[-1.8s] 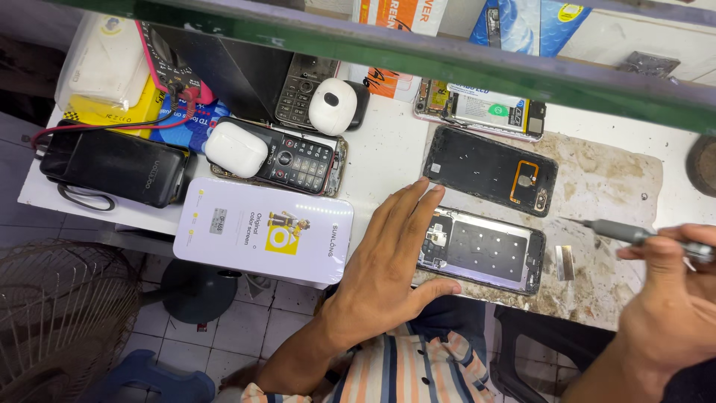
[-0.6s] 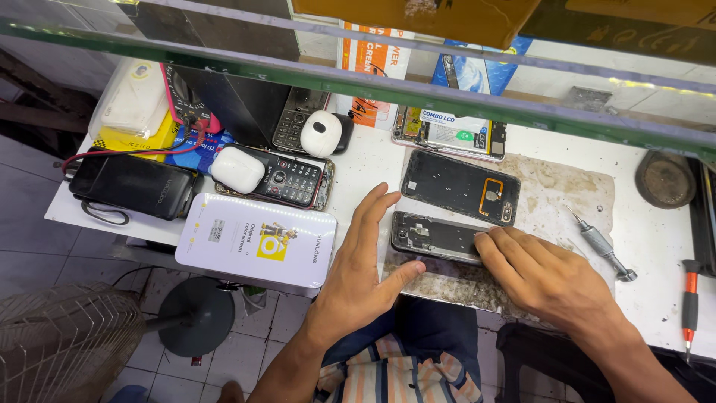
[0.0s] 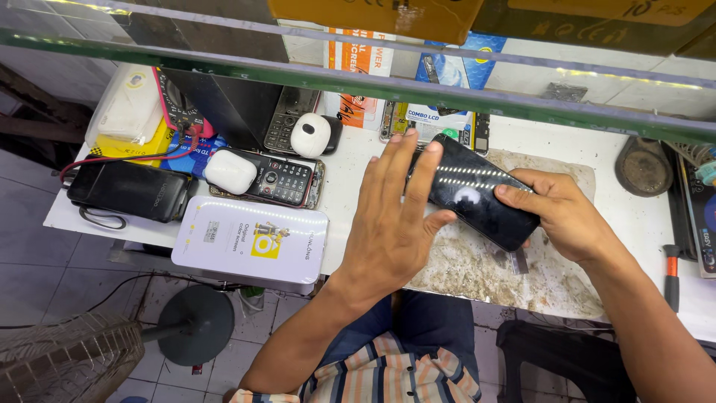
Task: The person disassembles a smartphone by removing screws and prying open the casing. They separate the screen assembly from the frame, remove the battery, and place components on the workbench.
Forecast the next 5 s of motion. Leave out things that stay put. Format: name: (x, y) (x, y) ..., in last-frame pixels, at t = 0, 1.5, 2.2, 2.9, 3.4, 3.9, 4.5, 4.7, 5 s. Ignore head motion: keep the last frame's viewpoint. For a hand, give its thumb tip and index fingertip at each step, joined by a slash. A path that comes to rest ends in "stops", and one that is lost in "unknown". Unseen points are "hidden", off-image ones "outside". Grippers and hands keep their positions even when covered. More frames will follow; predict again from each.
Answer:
smartphone screen assembly with battery: (475, 193) (405, 194) (389, 189) (376, 176) (408, 175) (425, 168) (399, 186) (403, 183) (406, 182)
black and silver phone mid-frame: hidden (405, 194) (389, 189) (378, 175) (420, 172) hidden hidden hidden hidden
thin metal prying blade: (521, 261) (520, 265) hidden hidden hidden hidden (508, 245) (486, 258) (466, 265)
left hand: (459, 213)/(434, 144) (365, 181)/(437, 172) (352, 177)/(423, 168) (348, 169)/(408, 160) (408, 202)/(416, 163) (428, 212)/(403, 159) (437, 216)/(405, 163) (444, 211)/(414, 165) (448, 208)/(414, 168)
right hand: (503, 188)/(490, 200) (547, 268)/(510, 244) (522, 273)/(521, 253) unknown

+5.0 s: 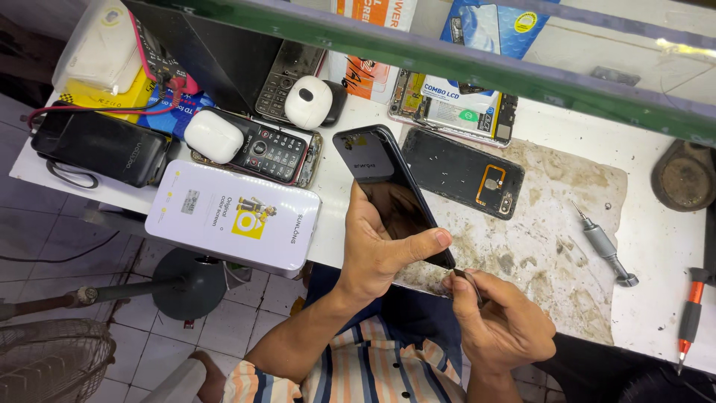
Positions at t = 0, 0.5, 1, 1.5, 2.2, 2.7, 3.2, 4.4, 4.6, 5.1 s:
smartphone screen assembly with battery: (394, 195) (395, 205) (389, 204) (383, 211) (395, 213) (402, 205) (404, 208) (421, 206) (421, 207) (424, 230)
black and silver phone mid-frame: hidden hidden hidden hidden hidden hidden (407, 206) (426, 202) (424, 203) (426, 226)
thin metal prying blade: (463, 276) (464, 274) (459, 270) (451, 275) (454, 272) (466, 283) (465, 284) (497, 273) (498, 272) (507, 275)
left hand: (444, 235)/(408, 176) (451, 238)/(412, 188) (446, 239)/(409, 187) (439, 245)/(401, 190) (449, 256)/(403, 184) (449, 247)/(408, 191) (441, 247)/(407, 200) (425, 217)/(448, 181) (421, 221)/(447, 189) (431, 259)/(456, 190)
right hand: (462, 273)/(476, 267) (462, 267)/(474, 269) (461, 270)/(471, 265) (454, 274)/(464, 266) (453, 274)/(465, 269) (470, 280)/(487, 279) (470, 287)/(495, 286) (494, 264)/(515, 268) (493, 262)/(513, 267) (504, 264)/(515, 264)

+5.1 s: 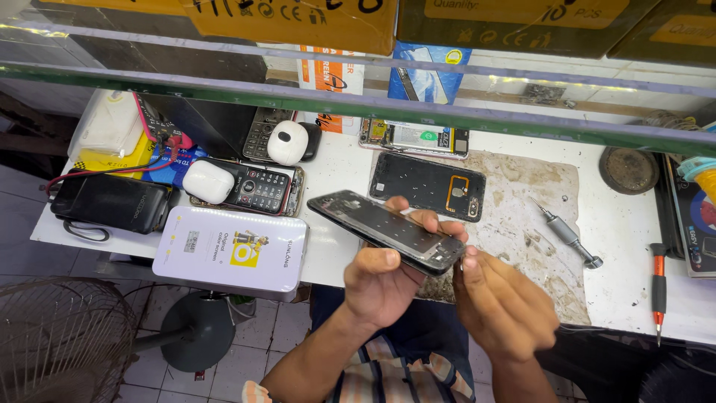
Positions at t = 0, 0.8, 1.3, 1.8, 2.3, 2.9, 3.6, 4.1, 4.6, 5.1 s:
smartphone screen assembly with battery: (385, 233) (387, 189) (399, 209) (399, 207) (400, 207) (416, 251) (440, 261) (438, 262) (435, 264) (437, 271)
black and silver phone mid-frame: (386, 229) (387, 189) (397, 209) (397, 207) (398, 208) (414, 251) (439, 261) (437, 262) (434, 264) (436, 271)
thin metal prying blade: (462, 263) (445, 294) (450, 281) (455, 279) (454, 277) (460, 314) (470, 304) (464, 298) (485, 249) (477, 247)
left hand: (392, 256)/(408, 196) (386, 203)/(378, 177) (413, 238)/(391, 173) (413, 234)/(394, 178) (414, 234)/(399, 178) (436, 299)/(414, 208) (453, 315)/(445, 220) (447, 293)/(447, 223) (447, 288)/(442, 218) (445, 296)/(445, 220)
right hand: (460, 254)/(465, 252) (452, 285)/(458, 283) (456, 285)/(467, 274) (456, 278)/(468, 267) (455, 279)/(469, 272) (462, 314)/(464, 310) (477, 294)/(476, 292) (464, 295)/(468, 297) (490, 252)/(500, 232) (485, 245)/(479, 232)

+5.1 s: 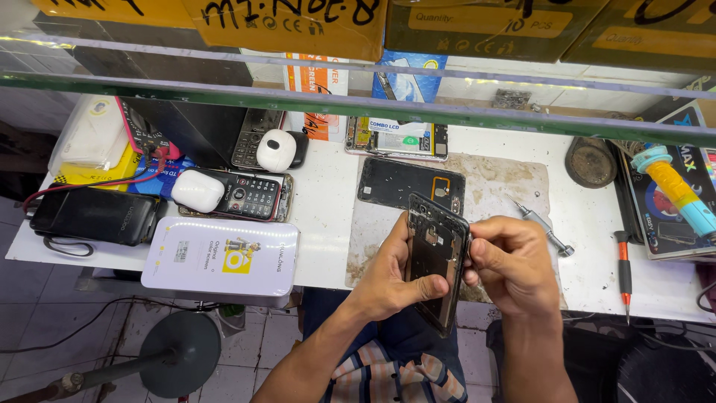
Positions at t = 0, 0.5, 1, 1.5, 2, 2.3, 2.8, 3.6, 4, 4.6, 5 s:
smartphone screen assembly with battery: (435, 263) (408, 248) (394, 226) (384, 218) (376, 208) (392, 220) (413, 218) (447, 230) (445, 229) (453, 227) (462, 237)
black and silver phone mid-frame: (434, 263) (408, 248) (394, 226) (384, 218) (377, 208) (404, 219) (427, 217) hidden hidden hidden hidden
thin metal prying blade: (470, 238) (455, 206) (466, 238) (466, 238) (466, 238) (466, 238) hidden hidden hidden hidden hidden
left hand: (444, 283)/(439, 217) (421, 253)/(404, 206) (409, 228)/(384, 189) (399, 214)/(375, 180) (357, 191)/(353, 146) (416, 261)/(381, 148) (438, 270)/(411, 154) (472, 281)/(469, 188) (464, 277)/(467, 187) (466, 268)/(442, 172) (460, 273)/(434, 178)
right hand: (476, 237)/(470, 226) (463, 216)/(459, 198) (440, 186)/(433, 183) (444, 181)/(427, 168) (381, 287)/(392, 224) (415, 291)/(412, 237) (454, 266)/(442, 231) (468, 257)/(487, 195) (469, 256)/(485, 199) (479, 243)/(491, 191) (510, 238)/(510, 212)

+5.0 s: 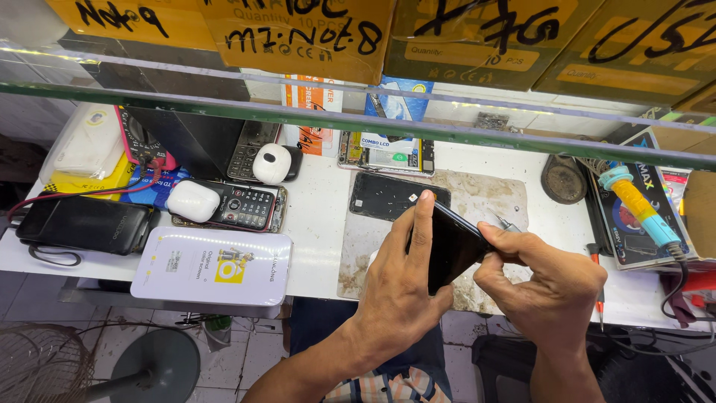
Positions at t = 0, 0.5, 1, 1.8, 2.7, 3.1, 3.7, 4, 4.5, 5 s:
smartphone screen assembly with battery: (447, 246) (447, 251) (443, 252) (397, 221) stops
left hand: (447, 281)/(423, 191) (427, 263)/(456, 206) (436, 264)/(479, 217) (408, 251)/(390, 177) (343, 187)/(389, 170) (344, 187)/(401, 177) (330, 188)/(395, 176) (332, 187)/(394, 175) (331, 189)/(390, 185) (328, 187)/(389, 174)
right hand: (491, 247)/(490, 223) (510, 272)/(509, 254) (503, 248)/(490, 211) (418, 270)/(415, 220) (396, 267)/(401, 224) (393, 266)/(400, 224) (399, 262)/(427, 218) (396, 269)/(418, 215) (387, 265)/(406, 211) (393, 269)/(415, 213)

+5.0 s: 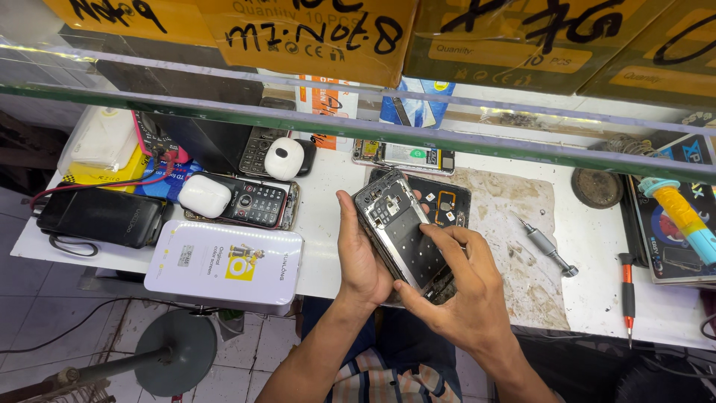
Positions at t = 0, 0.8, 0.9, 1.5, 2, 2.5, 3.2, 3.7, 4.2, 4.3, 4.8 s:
smartphone screen assembly with battery: (405, 236) (392, 233) (384, 236) (403, 220) (394, 218) (378, 225) (337, 231) (347, 241) (355, 237) stops
black and silver phone mid-frame: (406, 235) (392, 233) (384, 236) (403, 220) (435, 196) (444, 194) (468, 207) (493, 213) (502, 213) (501, 213) (487, 215)
left hand: (336, 195)/(402, 183) (328, 198)/(392, 181) (315, 198)/(384, 185) (335, 177)/(405, 170) (325, 176)/(396, 171) (311, 187)/(380, 178) (258, 199)/(336, 183) (271, 205)/(349, 192) (311, 201)/(341, 176) (313, 200)/(340, 175) (322, 207)/(338, 178)
right hand: (402, 286)/(428, 228) (396, 299)/(429, 239) (407, 301)/(436, 247) (405, 278)/(433, 217) (479, 226)/(452, 205) (495, 213)/(460, 204) (527, 198)/(495, 201) (547, 209)/(523, 210) (555, 220)/(540, 221) (553, 219)/(538, 221) (523, 221)/(531, 216)

